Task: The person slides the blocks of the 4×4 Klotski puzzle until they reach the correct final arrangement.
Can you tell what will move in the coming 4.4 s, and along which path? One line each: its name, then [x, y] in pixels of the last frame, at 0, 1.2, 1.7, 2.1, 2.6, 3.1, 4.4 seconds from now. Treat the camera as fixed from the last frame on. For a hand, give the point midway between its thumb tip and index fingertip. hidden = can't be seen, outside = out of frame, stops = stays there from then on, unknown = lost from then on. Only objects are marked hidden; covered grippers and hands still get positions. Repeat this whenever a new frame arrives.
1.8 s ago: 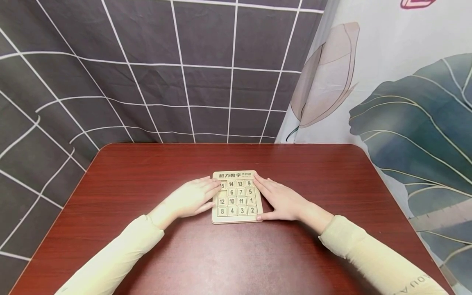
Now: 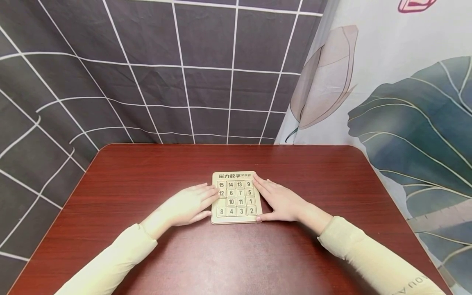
wooden tile numbered 8: [222, 211] [222, 203] [222, 202] [222, 202] [222, 202] hidden hidden
wooden tile numbered 4: [232, 211] [232, 211] [232, 211] [229, 212] [222, 212] hidden hidden
left hand: [218, 206] [219, 217] [226, 225] [225, 226] [220, 225] [237, 224] [246, 224]

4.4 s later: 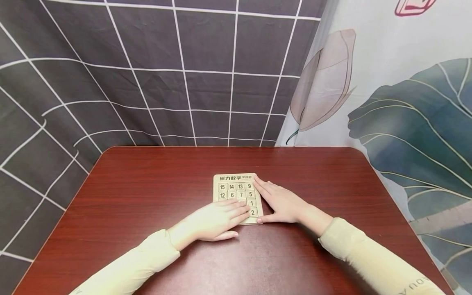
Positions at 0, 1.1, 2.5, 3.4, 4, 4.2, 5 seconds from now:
wooden tile numbered 2: [252, 212] hidden [242, 213] stops
left hand: [247, 226] [244, 223] [247, 207] [248, 214] [247, 195] [247, 196] [246, 203]

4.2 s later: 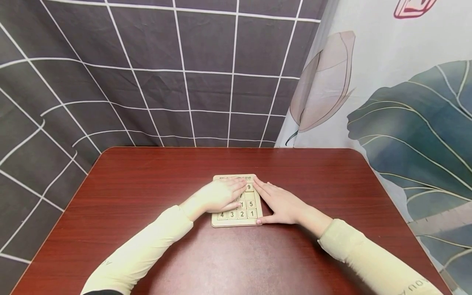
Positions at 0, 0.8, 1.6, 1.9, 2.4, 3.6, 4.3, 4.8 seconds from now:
left hand: [247, 197] [245, 203] [241, 198] [247, 198] [236, 198] [239, 199] [220, 198] [225, 199]

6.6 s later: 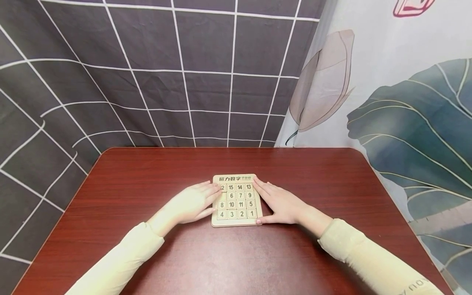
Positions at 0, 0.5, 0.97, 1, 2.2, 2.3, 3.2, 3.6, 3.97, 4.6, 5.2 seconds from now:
wooden tile numbered 4: [222, 215] [222, 215] [222, 215] [222, 215] [222, 214] [222, 213] [222, 205] stops
wooden tile numbered 3: [232, 215] [232, 215] [232, 215] [232, 215] [232, 215] [232, 215] [232, 215] [232, 215] [232, 213] [222, 215] hidden
left hand: [221, 202] [221, 219] [220, 211] [220, 210] [219, 227] [219, 226] [220, 219] [224, 225] [228, 228] [218, 228] [236, 227]

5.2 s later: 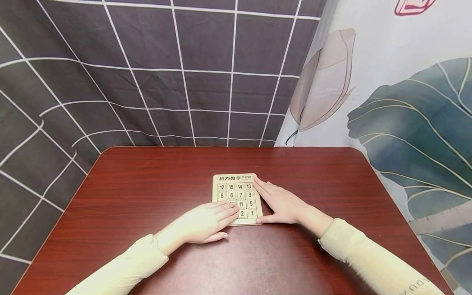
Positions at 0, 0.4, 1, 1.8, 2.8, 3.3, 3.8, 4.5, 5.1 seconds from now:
wooden tile numbered 2: [242, 214] [242, 213] [232, 213] hidden hidden hidden hidden hidden hidden
wooden tile numbered 1: [252, 213] [252, 213] [252, 213] [250, 213] [242, 214] stops
left hand: [236, 227] [238, 228] [228, 228] [246, 227] [246, 216] [248, 219] [247, 217] [247, 208] [247, 208]

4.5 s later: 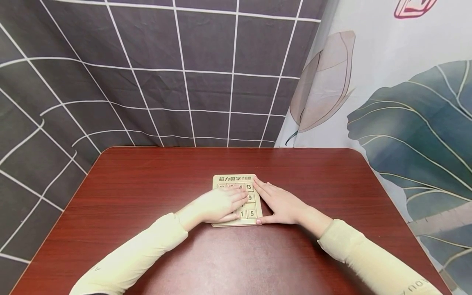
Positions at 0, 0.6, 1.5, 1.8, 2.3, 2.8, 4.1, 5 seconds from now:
left hand: [247, 208] [247, 208] [248, 204] [246, 201] [238, 197] [247, 197] [234, 197] [220, 197]

